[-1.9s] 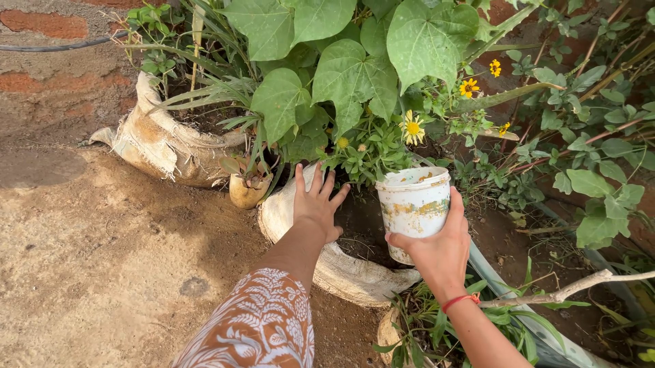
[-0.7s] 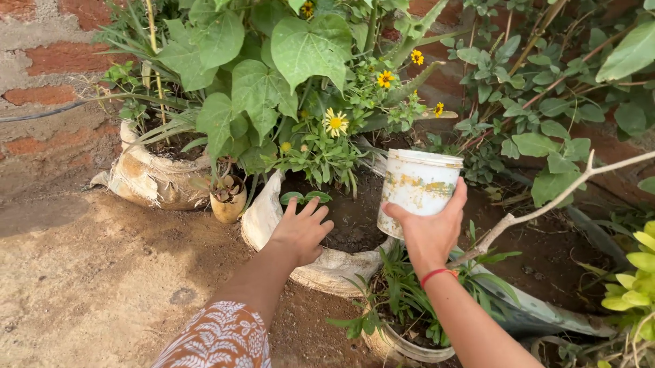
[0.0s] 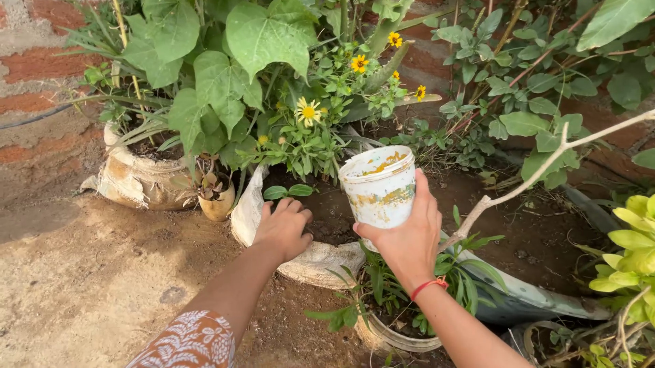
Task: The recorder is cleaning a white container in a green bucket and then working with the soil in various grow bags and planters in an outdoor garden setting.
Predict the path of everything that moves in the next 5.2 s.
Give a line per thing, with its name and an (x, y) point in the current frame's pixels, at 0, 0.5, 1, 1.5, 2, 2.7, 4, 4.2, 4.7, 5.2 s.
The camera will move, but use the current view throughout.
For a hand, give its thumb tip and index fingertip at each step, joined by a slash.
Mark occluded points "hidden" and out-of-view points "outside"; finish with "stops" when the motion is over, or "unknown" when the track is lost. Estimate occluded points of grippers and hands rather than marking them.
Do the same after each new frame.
white plastic container with yellow stains: (381, 194) (362, 190) (346, 209) (348, 212) (349, 216) (353, 220) stops
left hand: (308, 239)/(307, 220) (322, 234)/(335, 220) (323, 224)/(329, 216) (326, 221)/(323, 211) (315, 209)/(336, 205) (311, 216)/(337, 222) (317, 219)/(331, 211) (319, 222)/(331, 211) (321, 215)/(324, 208) (321, 209)/(327, 205)
right hand: (359, 230)/(422, 170) (340, 218)/(403, 163) (318, 233)/(385, 187) (320, 236)/(386, 191) (322, 242)/(387, 193) (326, 245)/(391, 197) stops

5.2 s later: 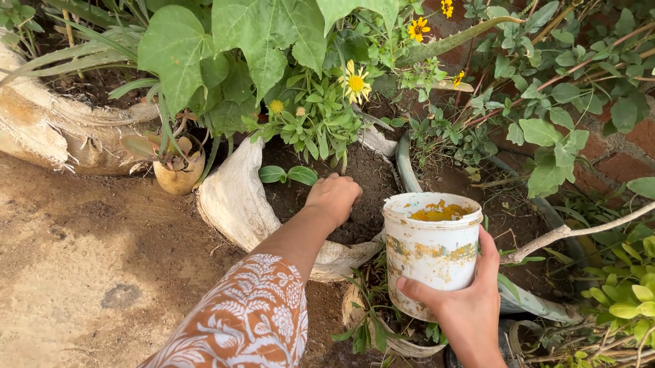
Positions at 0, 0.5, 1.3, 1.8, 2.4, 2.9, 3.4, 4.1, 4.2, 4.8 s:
white plastic container with yellow stains: (431, 252) (429, 258) (440, 271) (440, 269) (433, 267) (428, 261) (424, 226) (444, 209) (447, 207) (441, 218)
left hand: (343, 211)/(350, 207) (347, 215)/(357, 211) (346, 230)/(360, 220) (348, 230)/(357, 219) (344, 230)/(353, 217) (342, 227)/(353, 213) (358, 195)/(361, 193) (341, 185)/(347, 186) (338, 189)/(345, 186) (354, 194)/(366, 188)
right hand: (401, 281)/(480, 230) (400, 285)/(479, 228) (416, 305)/(489, 236) (417, 301)/(486, 232) (411, 301)/(480, 228) (406, 293)/(473, 221) (405, 262)/(466, 188) (418, 231)/(487, 179) (420, 228)/(490, 178) (418, 242)/(486, 190)

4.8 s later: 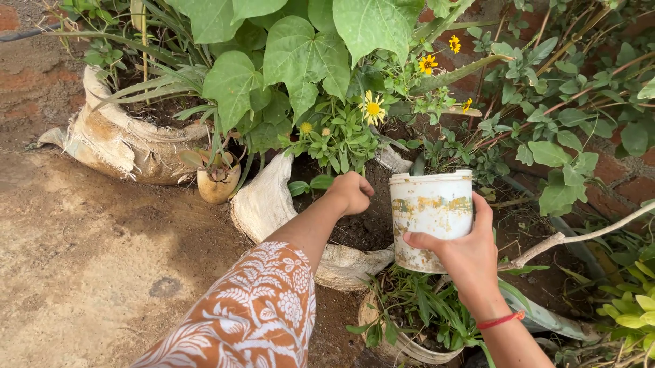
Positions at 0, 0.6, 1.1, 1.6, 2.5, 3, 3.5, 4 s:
white plastic container with yellow stains: (431, 219) (422, 210) (438, 202) (440, 206) (444, 208) (442, 206) (448, 197) (404, 186)
left hand: (360, 202)/(371, 197) (366, 169)/(373, 170) (355, 163)/(366, 164) (356, 151)/(365, 152) (370, 179)/(368, 184) (376, 178)/(374, 184) (415, 147)/(418, 184) (433, 182)/(404, 153)
right hand: (409, 238)/(473, 195) (407, 241)/(462, 175) (417, 230)/(481, 172) (421, 234)/(486, 174) (423, 235)/(488, 179) (423, 233)/(491, 174) (428, 212)/(485, 184) (431, 208)/(445, 183)

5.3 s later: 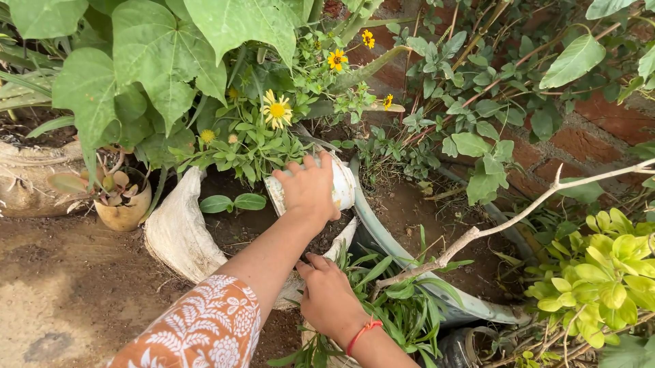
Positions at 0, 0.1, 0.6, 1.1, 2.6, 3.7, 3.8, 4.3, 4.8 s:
white plastic container with yellow stains: (312, 187) (312, 189) (313, 190) (314, 189) (331, 194) (351, 206) (342, 207) (341, 224) (331, 226)
left hand: (334, 221)/(319, 153) (334, 220)/(320, 153) (334, 224)/(321, 155) (332, 225)/(327, 155) (354, 211)/(319, 152) (372, 216)/(345, 154) (364, 225)/(331, 147) (361, 266)/(344, 175) (354, 276)/(344, 187)
right hand: (313, 291)/(299, 263) (312, 289)/(298, 265) (362, 252)/(365, 227) (371, 252)/(379, 223) (323, 252)/(361, 204) (350, 239)/(369, 197) (333, 275)/(342, 230) (360, 303)/(341, 270) (367, 316)/(359, 301)

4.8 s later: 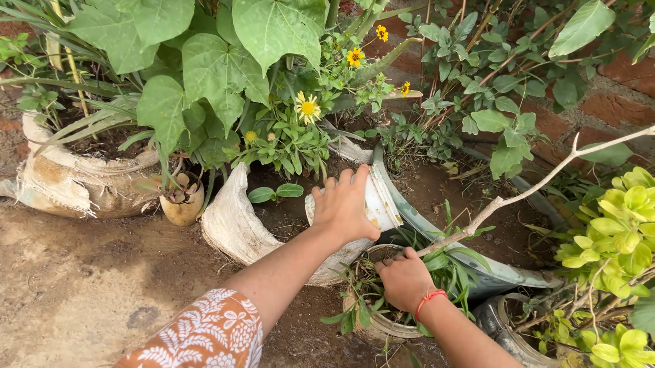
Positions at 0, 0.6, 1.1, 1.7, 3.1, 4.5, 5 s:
white plastic container with yellow stains: (354, 202) (357, 212) stops
left hand: (377, 243)/(363, 169) (369, 251)/(377, 180) (367, 253)/(378, 183) (365, 255)/(378, 183) (364, 255)/(384, 184) stops

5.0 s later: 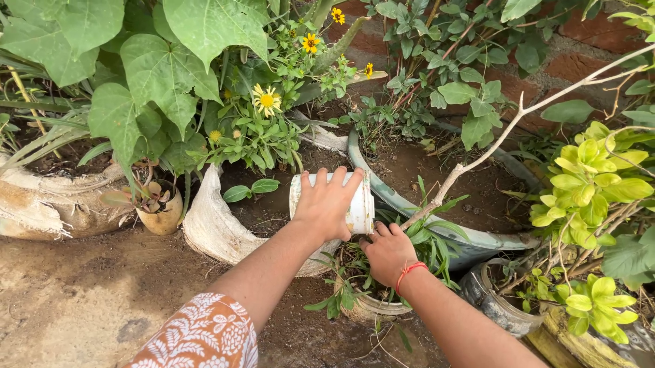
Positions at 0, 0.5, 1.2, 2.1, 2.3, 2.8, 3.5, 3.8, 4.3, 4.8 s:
white plastic container with yellow stains: (332, 202) (333, 200) (332, 199) (334, 199) (333, 199) (332, 195) (332, 195) (334, 192) (332, 184) (329, 193)
left hand: (341, 240)/(358, 170) (343, 240)/(360, 169) (341, 238)/(360, 170) (341, 235)/(361, 168) (341, 235)/(361, 169) (342, 233)/(361, 165) (341, 234)/(355, 163) (343, 232)/(356, 160) (343, 220)/(348, 149) (335, 231)/(361, 167)
right hand: (377, 259)/(366, 242) (378, 259)/(368, 243) (378, 256)/(367, 239) (380, 254)/(360, 228) (380, 256)/(362, 230) (382, 253)/(367, 231) (377, 252)/(363, 228) (375, 240)/(376, 224) (381, 226)/(378, 193) (389, 235)/(388, 209)

